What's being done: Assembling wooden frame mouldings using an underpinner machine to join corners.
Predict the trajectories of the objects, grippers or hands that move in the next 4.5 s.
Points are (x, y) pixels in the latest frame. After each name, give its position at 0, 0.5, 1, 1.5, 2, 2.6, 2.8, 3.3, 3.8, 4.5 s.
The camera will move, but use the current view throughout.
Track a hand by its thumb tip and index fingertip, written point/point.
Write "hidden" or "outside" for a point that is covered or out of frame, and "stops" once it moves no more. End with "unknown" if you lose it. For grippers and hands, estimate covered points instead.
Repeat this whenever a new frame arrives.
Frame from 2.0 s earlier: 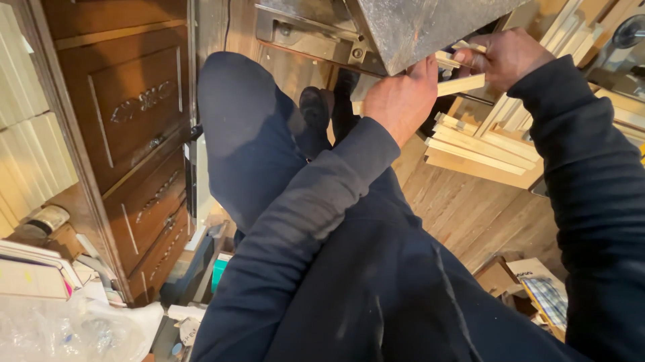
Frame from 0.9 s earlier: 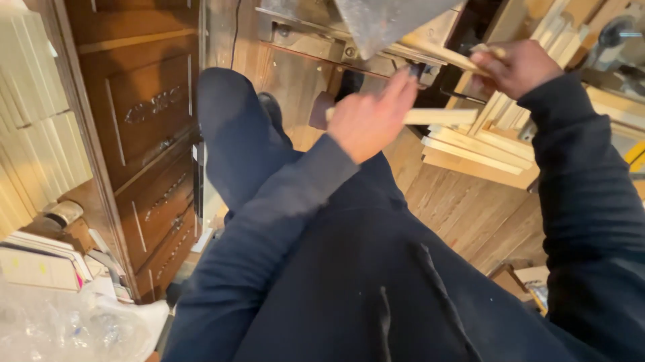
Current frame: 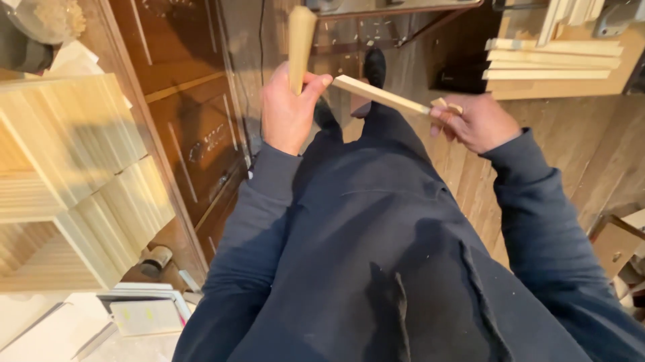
pale wooden moulding strip: (299, 50) (332, 68) (341, 88) (345, 88) outside outside outside outside stops
pale wooden moulding strip: (383, 97) (343, 125) (344, 122) (334, 85) hidden hidden hidden hidden hidden hidden
bunch of short wooden strips: (445, 108) (393, 122) (392, 113) (428, 69) (369, 99) outside outside outside stops
left hand: (328, 81)/(319, 81) (318, 95)/(315, 80) (324, 93)/(319, 91) (293, 105)/(300, 96) outside outside outside outside outside outside
right hand: (431, 113)/(434, 129) (391, 130)/(389, 125) (387, 124)/(390, 122) (423, 81)/(425, 75) (367, 103)/(369, 97) outside outside outside outside outside

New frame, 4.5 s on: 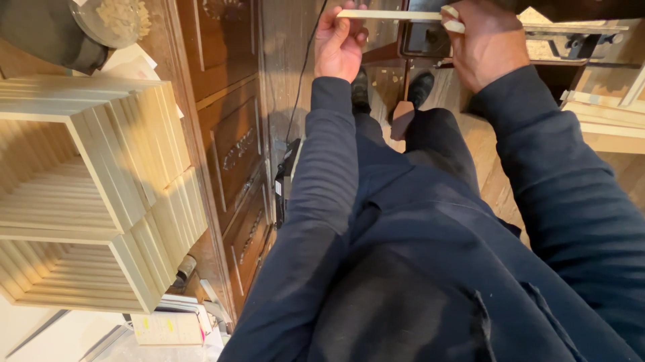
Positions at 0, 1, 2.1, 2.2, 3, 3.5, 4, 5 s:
pale wooden moulding strip: (413, 15) (427, 17) (440, 5) (442, 0) (440, 8) (447, 5) outside (428, 2)
bunch of short wooden strips: (453, 22) (466, 27) (467, 16) (469, 14) (497, 62) (518, 48) (517, 40) (464, 27)
left hand: (340, 23)/(335, 13) (307, 28)/(306, 19) outside outside (437, 1)/outside (442, 1)/outside outside unknown
right hand: (457, 25)/(451, 14) (465, 29)/(461, 17) (475, 26)/outside (481, 23)/outside (489, 47)/(497, 12) (517, 34)/(520, 27) (518, 41)/(522, 29) (477, 24)/(468, 16)

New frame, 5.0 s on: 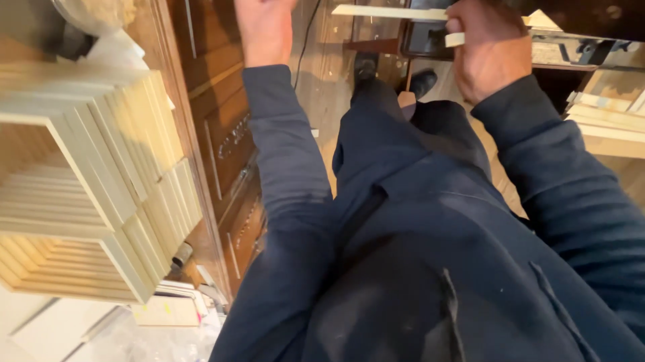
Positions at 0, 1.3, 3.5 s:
pale wooden moulding strip: (418, 14) (444, 15) (462, 20)

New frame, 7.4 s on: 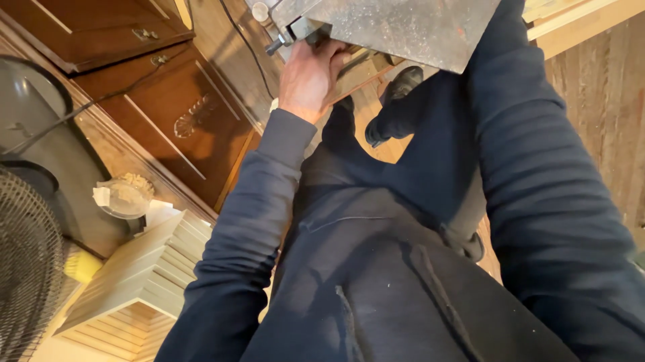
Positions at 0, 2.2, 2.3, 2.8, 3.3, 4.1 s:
left hand: (345, 55)/(342, 45) (338, 67)/(333, 58) (338, 65)/(334, 58) (337, 68)/(334, 63) (331, 73)/(334, 68) (332, 68)/(331, 63)

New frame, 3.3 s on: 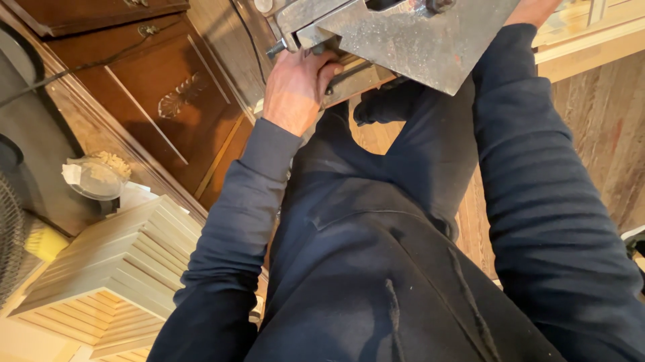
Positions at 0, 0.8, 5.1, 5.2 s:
pale wooden moulding strip: (345, 62) (345, 60) (287, 77) (289, 83)
right hand: (565, 28)/(565, 22) (583, 20)/(570, 17) (337, 87)/(306, 69) (331, 84)/(307, 71)

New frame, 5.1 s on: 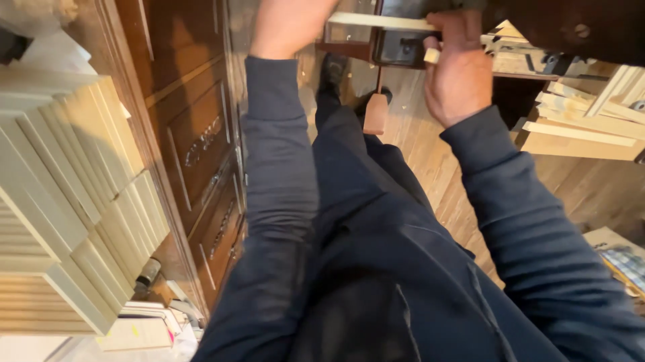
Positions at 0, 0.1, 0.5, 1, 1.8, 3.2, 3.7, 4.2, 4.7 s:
pale wooden moulding strip: (398, 22) (394, 30) (413, 33) (424, 33) (428, 41) (433, 42) (430, 38) (436, 42) (441, 51)
bunch of short wooden strips: (432, 56) (425, 64) (415, 67) (503, 120) hidden hidden hidden hidden hidden
right hand: (439, 62)/(432, 22) (433, 55)/(429, 26) (418, 60)/(423, 25) (506, 103)/(515, 84) (531, 104)/(543, 95) (551, 125)/(549, 125) (537, 165)/(538, 164) (546, 151)/(549, 151) (552, 141)/(557, 141)

